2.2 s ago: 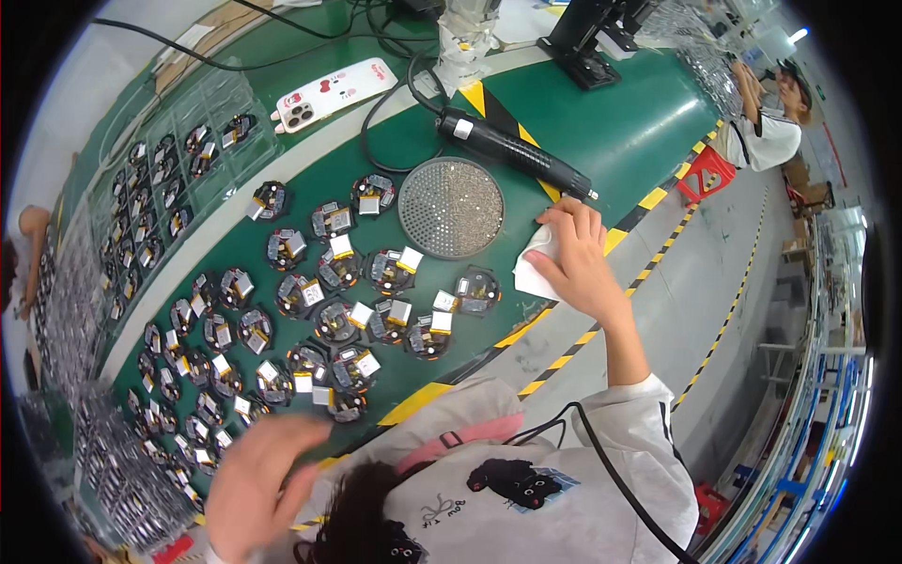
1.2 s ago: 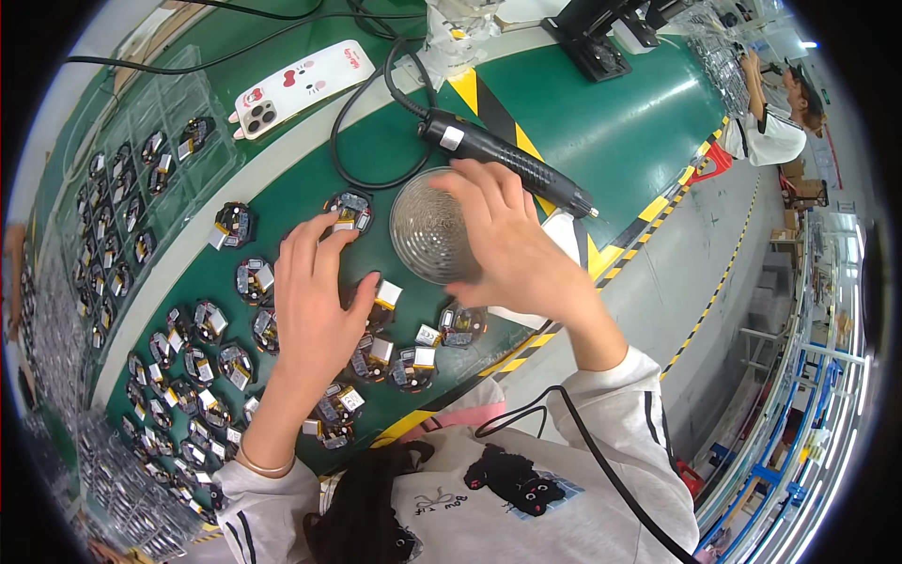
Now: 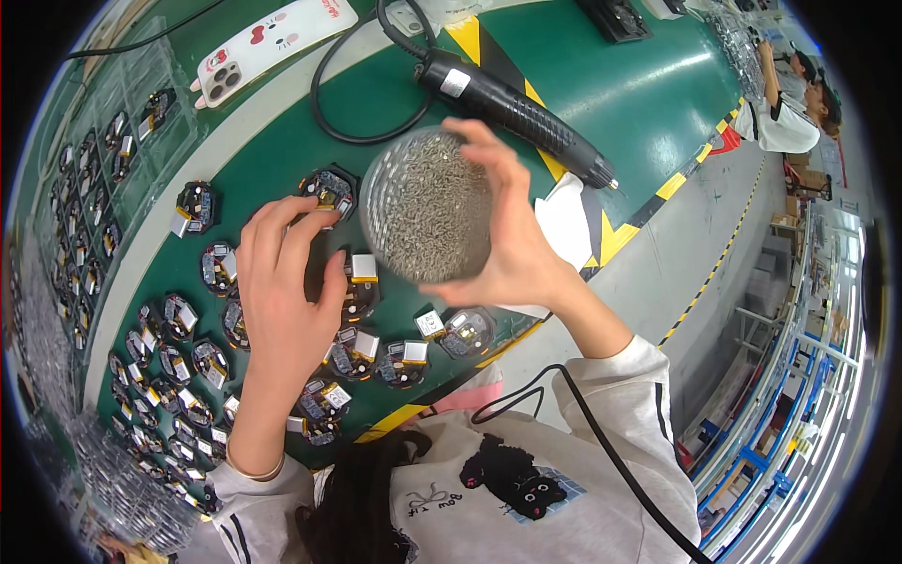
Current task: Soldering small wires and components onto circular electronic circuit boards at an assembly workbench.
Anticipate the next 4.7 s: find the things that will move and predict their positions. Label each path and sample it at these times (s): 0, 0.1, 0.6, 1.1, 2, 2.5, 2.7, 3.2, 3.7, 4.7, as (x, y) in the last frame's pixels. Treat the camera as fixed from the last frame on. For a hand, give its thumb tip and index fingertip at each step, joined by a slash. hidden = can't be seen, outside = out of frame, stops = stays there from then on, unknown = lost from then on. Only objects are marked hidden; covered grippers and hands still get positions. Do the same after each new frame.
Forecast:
black electric screwdriver: (519, 116) (519, 116) (519, 116) (516, 102) (698, 124) (547, 226) (492, 235) (483, 230) (514, 237) (532, 264)
round black circuit module with battery: (355, 290) (355, 290) (355, 290) (355, 290) (355, 290) (365, 258) (365, 257) (368, 258) (376, 258) (376, 261)
left hand: (324, 254)/(324, 212) (321, 254)/(320, 211) (318, 252)/(315, 191) (371, 322)/(346, 288) (437, 315)/(440, 282) (377, 310)/(382, 256) (376, 309)/(380, 257) (376, 307)/(377, 257) (378, 314)/(376, 257) (380, 315)/(381, 260)
right hand: (431, 265)/(473, 133) (430, 280)/(465, 144) (445, 279)/(472, 143) (523, 131)/(535, 79) unknown

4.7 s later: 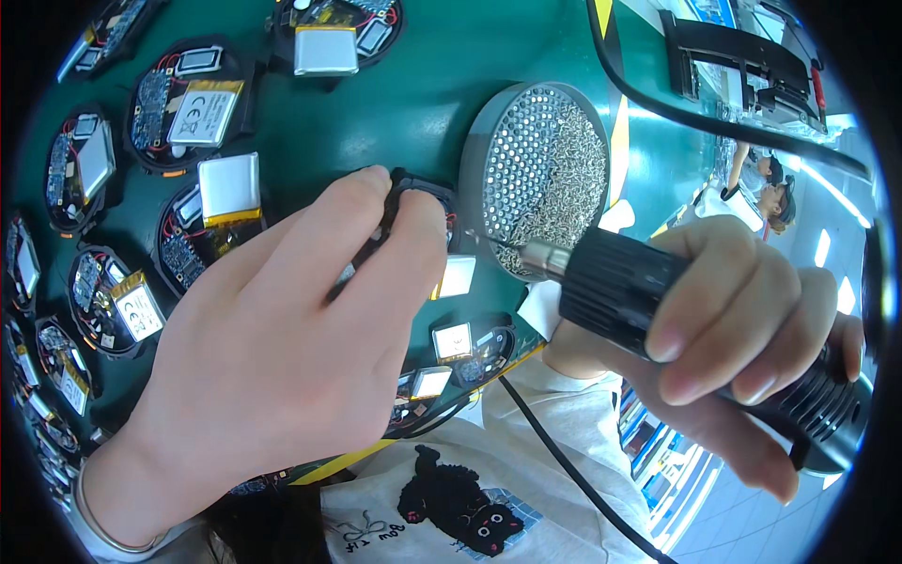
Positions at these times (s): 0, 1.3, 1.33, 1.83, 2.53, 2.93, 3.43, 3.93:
black electric screwdriver: (705, 327) (707, 324) (706, 324) (704, 331) (704, 337) (756, 327) (700, 257) (694, 322)
round black circuit module with battery: (409, 226) (399, 233) (399, 233) (399, 233) (450, 244) (521, 249) (406, 246) (412, 247)
left hand: (366, 310)/(403, 223) (381, 300)/(413, 275) (379, 299)/(410, 276) (401, 324)/(414, 297) (373, 307)/(404, 264) (455, 324)/(487, 266) (332, 304)/(403, 230) (337, 297)/(404, 222)
right hand: (750, 504)/(796, 394) (819, 420)/(830, 335) (819, 419)/(829, 335) (820, 427)/(828, 335) (736, 554)/(841, 432) unknown

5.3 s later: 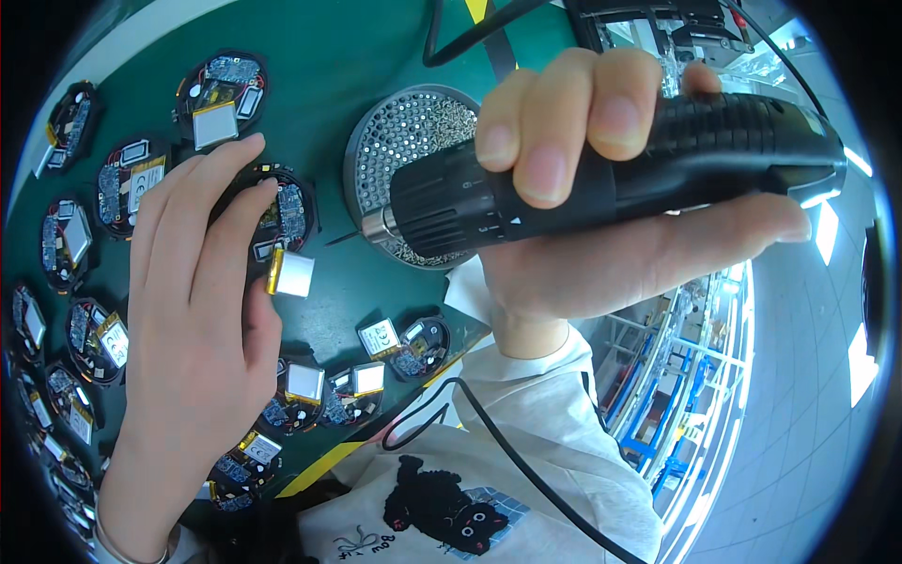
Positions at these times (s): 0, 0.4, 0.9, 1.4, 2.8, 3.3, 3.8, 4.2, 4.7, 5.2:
black electric screwdriver: (613, 172) (629, 174) (625, 194) (579, 210) (540, 333) (575, 218) (616, 247) (544, 309) (522, 353) (573, 314)
round black circuit module with battery: (271, 214) (273, 187) (244, 177) stops
round black circuit module with battery: (293, 393) (293, 393) (294, 355) (324, 287) (335, 286) (333, 287) (332, 284) (335, 282) (334, 281) (316, 281)
left hand: (224, 288)/(260, 187) (211, 263)/(256, 165) (279, 415)/(284, 355) (309, 363)/(322, 294) (324, 338)/(333, 283) (313, 344)/(330, 283) (311, 340)/(324, 284) (319, 339)/(323, 280) (331, 346)/(327, 277) (319, 342)/(327, 309)
right hand: (746, 240)/(715, 102) (780, 319)/(788, 143) (768, 353)/(778, 149) (728, 398)/(785, 128) (640, 514)/(719, 358) (721, 427)/(696, 225) (747, 425)/(694, 298) (662, 513)/(653, 356) (596, 554)/(597, 452) (733, 420)/(734, 276)

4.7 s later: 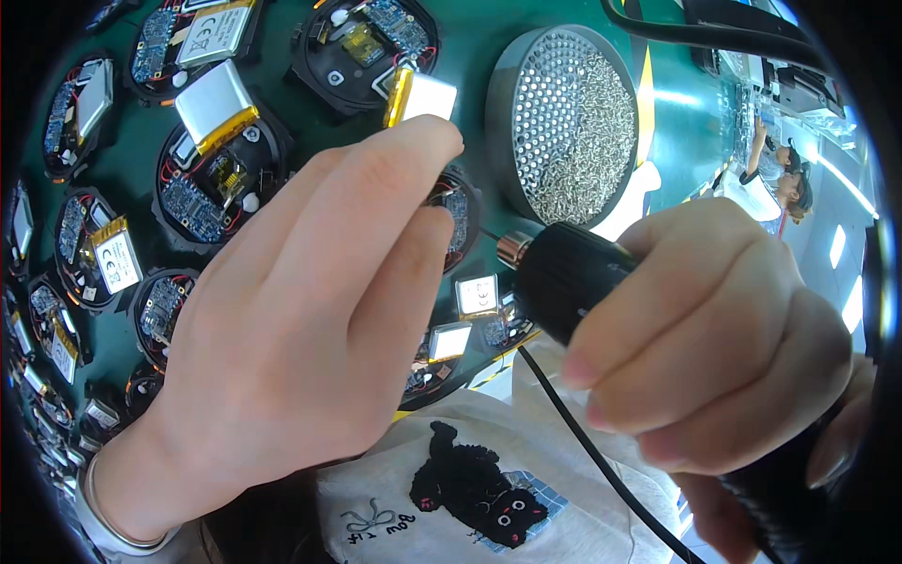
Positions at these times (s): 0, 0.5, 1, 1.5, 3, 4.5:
black electric screwdriver: (684, 367) (705, 330) (725, 319) (703, 355) (714, 327) (716, 312)
round black circuit module with battery: (437, 221) (411, 216) (411, 216) (411, 216) (437, 222) (350, 82)
round black circuit module with battery: (431, 361) (431, 361) (431, 361) (431, 361) (431, 361) (426, 218)
left hand: (406, 301)/(431, 215) (393, 293)/(425, 255) (394, 282)/(441, 268) (393, 292)/(434, 271) (413, 274)/(468, 175) (389, 297)/(419, 222)
right hand: outside/(783, 488) (799, 470)/(851, 340) (833, 435)/(861, 323) (776, 496)/(825, 397) unknown

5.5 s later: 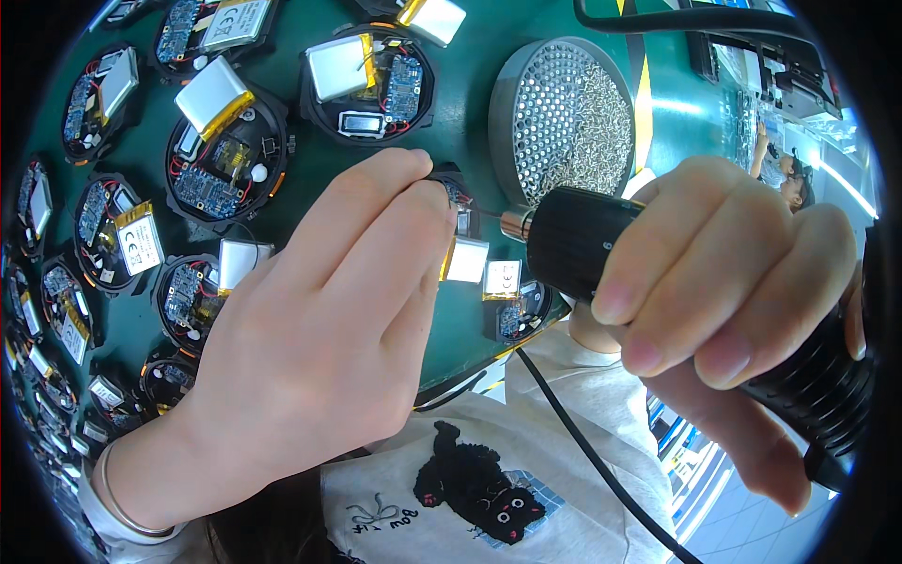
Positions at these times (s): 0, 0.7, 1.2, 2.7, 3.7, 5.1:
black electric screwdriver: (698, 303) (666, 299) (726, 274) (708, 329) (710, 306) (738, 285)
round black circuit module with battery: (440, 211) (433, 209) (449, 245) (445, 245) (426, 245) (424, 237)
left hand: (401, 309)/(434, 216) (401, 309)/(423, 217) (400, 282)/(452, 230) (408, 305)/(438, 253) (382, 308)/(401, 256) (419, 294)/(422, 246)

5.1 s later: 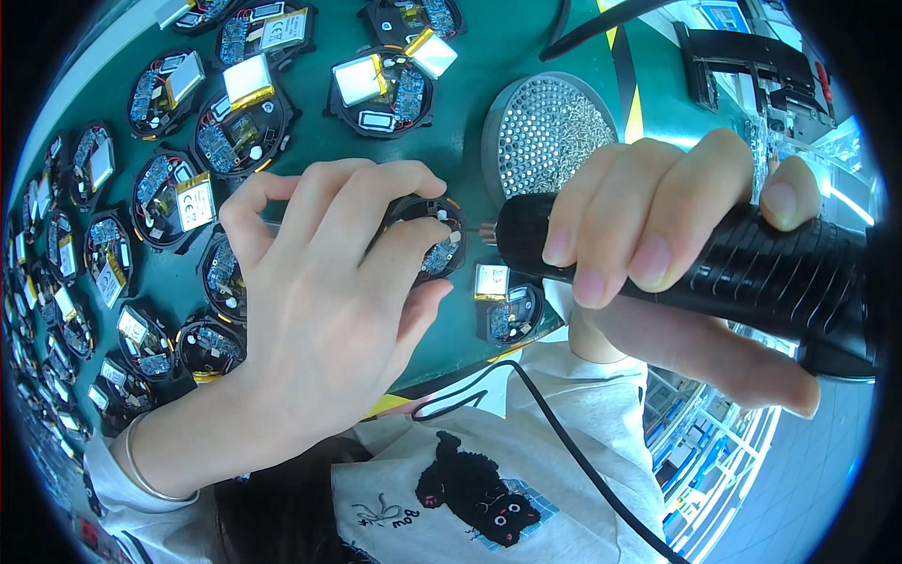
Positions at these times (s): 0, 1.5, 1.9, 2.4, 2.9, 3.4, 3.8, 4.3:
black electric screwdriver: (684, 261) (645, 350) (720, 241) (704, 203) (711, 260) (665, 286) (665, 298) (715, 240)
round black circuit module with battery: (421, 240) (426, 243) (426, 239) (414, 241) (414, 232) (417, 227) (422, 226) (324, 190)
left hand: (417, 292)/(419, 247) (419, 298)/(419, 230) (435, 306)/(414, 233) (395, 286)/(430, 241) (398, 282)/(462, 209) (406, 279)/(462, 194) (407, 275)/(463, 195) (360, 266)/(392, 193)
right hand: (759, 430)/(812, 213) (669, 528)/(785, 357) (798, 437)/(817, 251) (776, 404)/(819, 206) (799, 443)/(811, 280) (728, 490)/(807, 255) (732, 496)/(788, 280) (789, 422)/(814, 245)

